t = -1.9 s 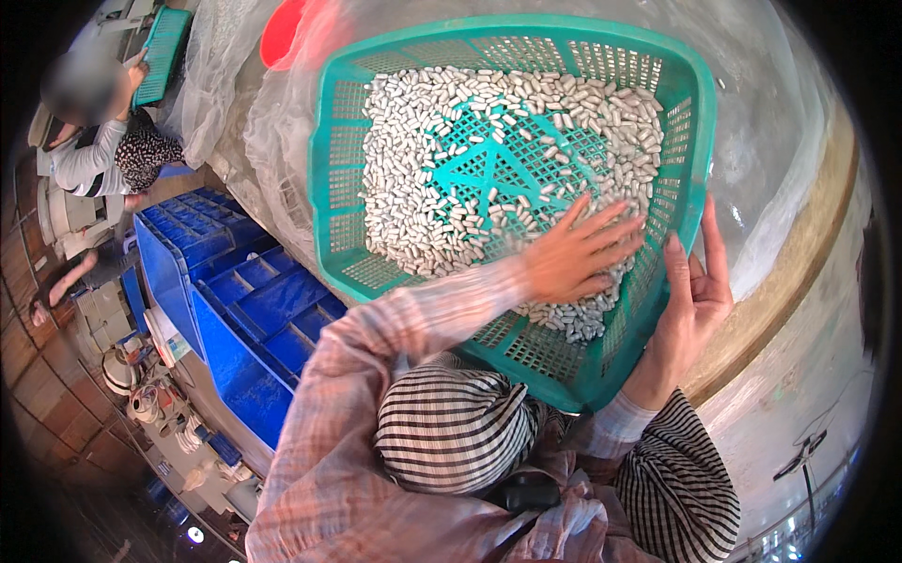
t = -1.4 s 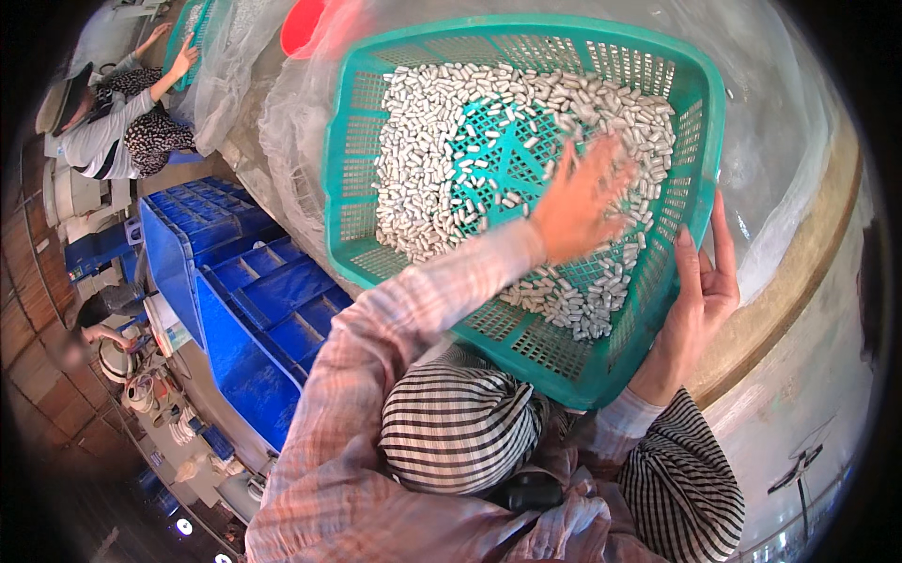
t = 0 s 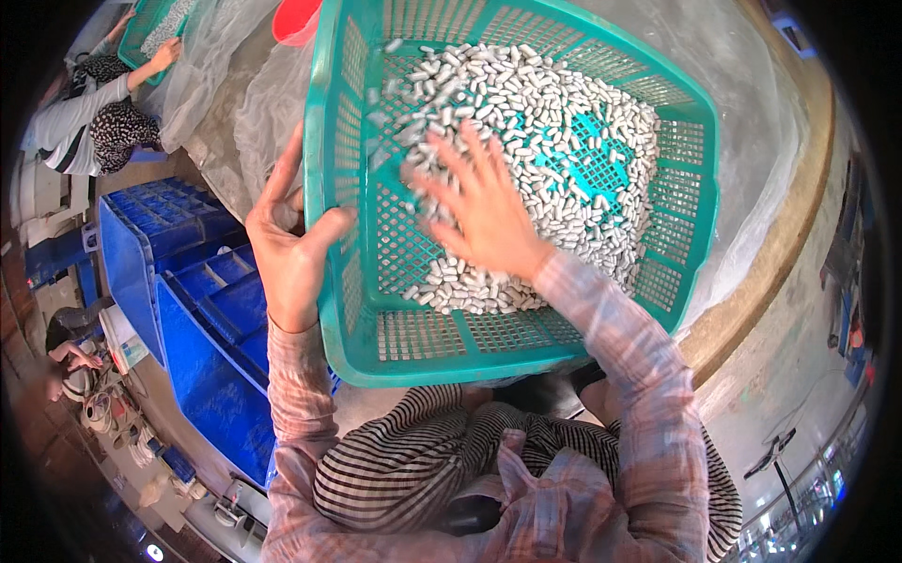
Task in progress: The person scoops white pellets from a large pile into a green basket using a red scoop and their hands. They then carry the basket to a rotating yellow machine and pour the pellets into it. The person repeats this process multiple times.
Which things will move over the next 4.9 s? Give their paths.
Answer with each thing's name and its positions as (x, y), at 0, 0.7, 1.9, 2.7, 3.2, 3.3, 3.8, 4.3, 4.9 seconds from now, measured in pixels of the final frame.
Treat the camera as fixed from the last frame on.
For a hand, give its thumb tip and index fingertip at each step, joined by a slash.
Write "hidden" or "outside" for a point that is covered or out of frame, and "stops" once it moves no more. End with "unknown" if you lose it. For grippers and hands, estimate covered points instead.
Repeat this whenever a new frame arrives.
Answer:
green plastic basket: (510, 186) (516, 189) (516, 176) (512, 167) (514, 167) (509, 170) (511, 169) (509, 168) (522, 162)
batch of white pellets: (533, 180) (526, 183) (526, 175) (553, 186) (552, 187) (541, 186) (545, 182) (543, 189) (554, 177)
left hand: (346, 212)/(308, 129) (337, 211)/(302, 136) (338, 204)/(309, 127) (329, 203)/(307, 131) (334, 195)/(314, 116) (326, 195)/(302, 118) (334, 189)/(313, 113) (335, 190)/(316, 115) (341, 140)/(329, 93)
right hand: (441, 226)/(425, 175) (449, 272)/(428, 225) (438, 221)/(431, 165) (444, 245)/(426, 198) (478, 214)/(481, 161) (499, 276)/(478, 232) (438, 203)/(434, 148) (486, 152)/(507, 101) (612, 218)/(598, 185)

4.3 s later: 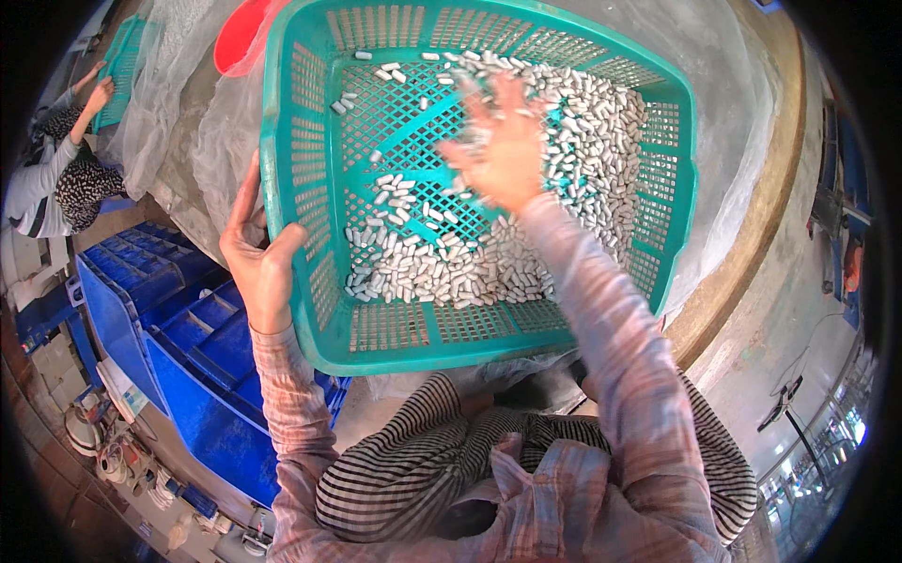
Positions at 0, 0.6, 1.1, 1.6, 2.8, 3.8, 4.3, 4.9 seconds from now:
green plastic basket: (479, 177) (493, 164) (512, 168) (575, 160) (612, 153) (625, 157) (618, 154) (614, 147)
batch of white pellets: (519, 190) (528, 175) (550, 185) (571, 167) (572, 160) (569, 165) (563, 161) (567, 141)
left hand: (302, 229)/(270, 152) (303, 169)/(284, 122) (316, 214)/(282, 170) (390, 193)/(367, 140) (651, 259)/(679, 217) (556, 72)/(531, 48) (548, 215)/(571, 177) (635, 212)/(649, 160)
right hand: (454, 159)/(470, 102) (594, 209)/(576, 179) (651, 243)/(649, 236) (698, 206)/(686, 212) (735, 200)/(724, 226) (747, 186)/(734, 211) (746, 172)/(729, 184) (728, 161)/(713, 162)

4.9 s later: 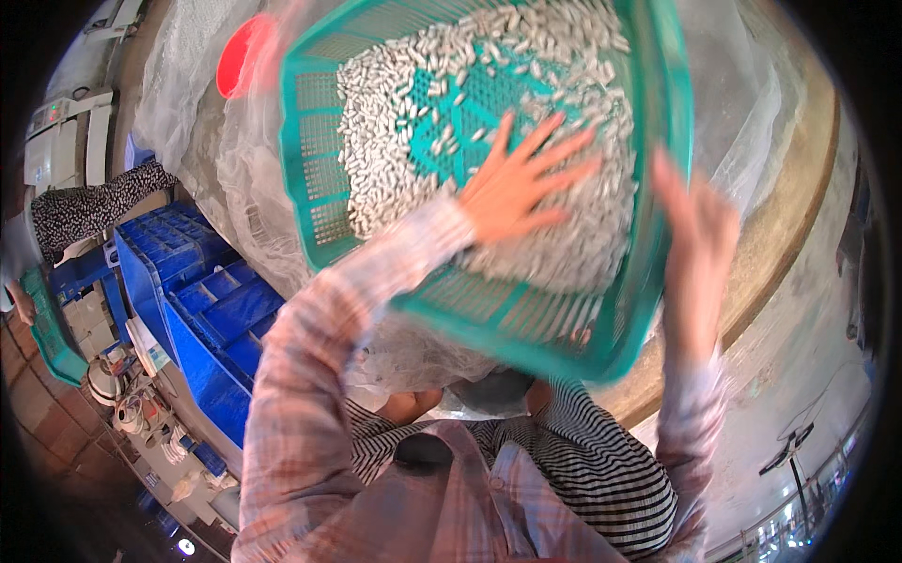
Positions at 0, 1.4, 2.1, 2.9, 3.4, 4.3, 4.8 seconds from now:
green plastic basket: (490, 155) (503, 166) (507, 160) (478, 184) (485, 174) (492, 174) (489, 168)
batch of white pellets: (490, 148) (483, 170) (481, 167) (501, 177) (517, 171) (511, 179) (495, 155)
left hand: (571, 224)/(595, 165) (637, 227)/(655, 167) (447, 154)/(440, 95) (426, 224)/(399, 168) (548, 315)/(582, 272) (470, 261)/(481, 224) (570, 267)/(594, 208)
right hand: (655, 161)/(650, 164) (708, 177)/(689, 179) (703, 184)/(683, 180) (659, 182)/(641, 197) (660, 178)/(647, 214) (669, 185)/(651, 201) (677, 159)/(652, 178)

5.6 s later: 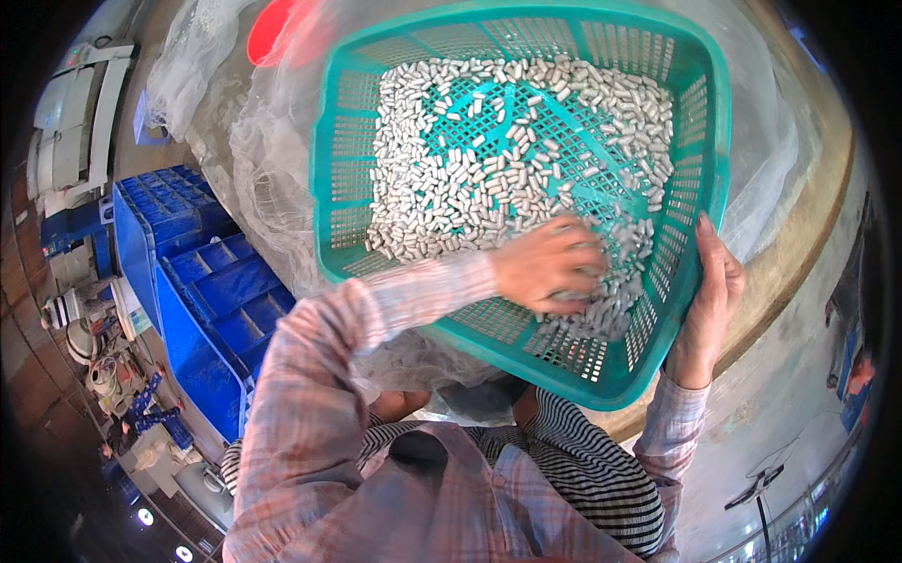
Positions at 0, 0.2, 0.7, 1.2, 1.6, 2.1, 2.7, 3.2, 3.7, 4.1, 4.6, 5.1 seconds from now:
green plastic basket: (524, 183) (525, 185) (519, 184) (516, 182) (514, 175) (504, 177) (489, 174) (330, 219) (341, 218) (393, 186) (414, 186) (383, 196)
batch of white pellets: (510, 180) (518, 185) (512, 179) (507, 179) (505, 171) (501, 172) (487, 180) (330, 219) (459, 210) (490, 198) (501, 188) (505, 209)
left hand: (575, 311)/(591, 289) (453, 237)/(481, 217) (579, 274)/(613, 227) (454, 93)/(440, 84) (578, 281)/(610, 259) (606, 184)/(604, 131) (334, 205)/(333, 161) (169, 340)/(151, 255) (180, 326)/(160, 248) (235, 229)/(236, 197) (276, 234)/(269, 210) (240, 258)/(241, 233)
right hand: (705, 222)/(684, 242) (702, 226)/(681, 246) (705, 213)/(684, 211) (695, 220)/(675, 228) (690, 214)/(671, 217) (685, 204)/(667, 207) (673, 229)/(688, 202) (597, 219)/(611, 197) (601, 221)/(618, 190) (572, 220)/(584, 195) (572, 222)/(590, 208) (615, 237)/(624, 229)

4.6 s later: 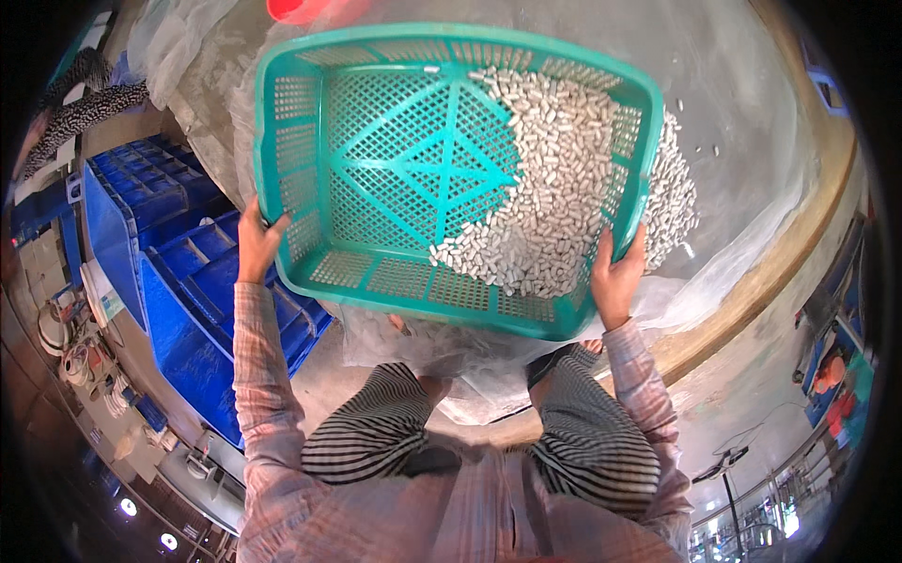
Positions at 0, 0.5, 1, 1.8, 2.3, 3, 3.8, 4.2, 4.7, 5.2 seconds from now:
green plastic basket: (458, 177) (435, 188) (182, 419) (162, 525) (148, 509) (154, 499) (149, 505) (150, 503) (109, 455) (62, 420)
batch of white pellets: (547, 190) (566, 218) outside (142, 508) (128, 486) (138, 492) (145, 505) (150, 507) (103, 452) (55, 406)
left hand: (284, 217)/(274, 189) (259, 250)/(254, 220) (139, 500)/(101, 422) outside outside/(171, 553) (169, 547)/(168, 530) (179, 559)/(175, 542) (180, 543)/(181, 536) (130, 498)/(129, 492) (91, 472)/(91, 470)
right hand: (608, 229)/(623, 218) (638, 244)/(642, 235) (813, 367)/(835, 261) (141, 461)/(137, 448) (123, 435)/(121, 426) (134, 447)/(131, 441) (147, 465)/(143, 455) (153, 484)/(144, 471) (102, 417)/(95, 405) (47, 371)/(49, 364)

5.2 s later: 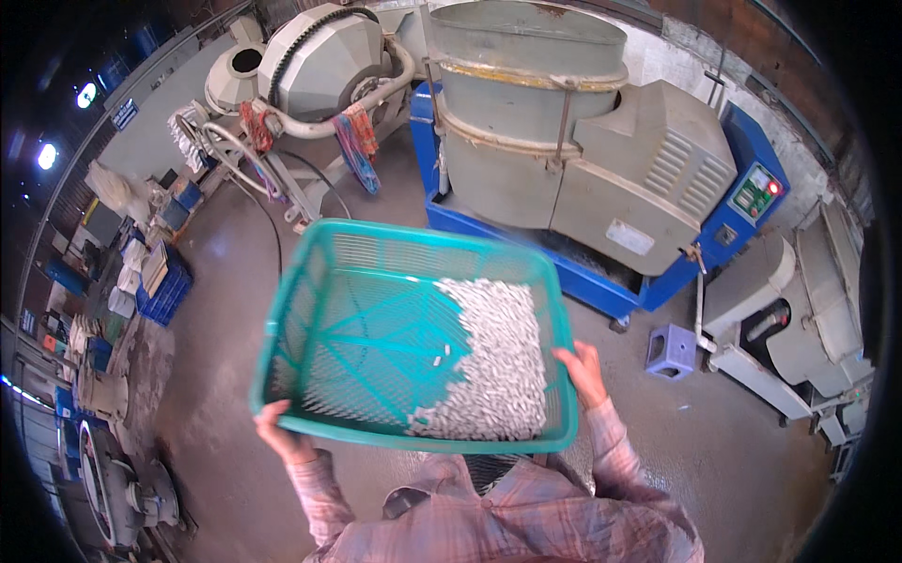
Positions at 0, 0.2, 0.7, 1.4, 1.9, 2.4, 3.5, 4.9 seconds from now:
green plastic basket: (420, 341) (365, 180) outside (485, 6) (491, 9) outside (770, 104) (537, 442)
batch of white pellets: (493, 366) (426, 208) outside (543, 22) (561, 39) (544, 75) hidden (507, 117)
left hand: (277, 407)/(270, 390) (144, 271)/(154, 255) outside outside (429, 23)/(427, 18) (428, 11)/(422, 6) outside (501, 50)/(503, 57)
right hand: (557, 353)/(557, 349) (481, 143)/(473, 146) outside outside outside outside (774, 190)/(784, 200) (490, 409)/(494, 418)

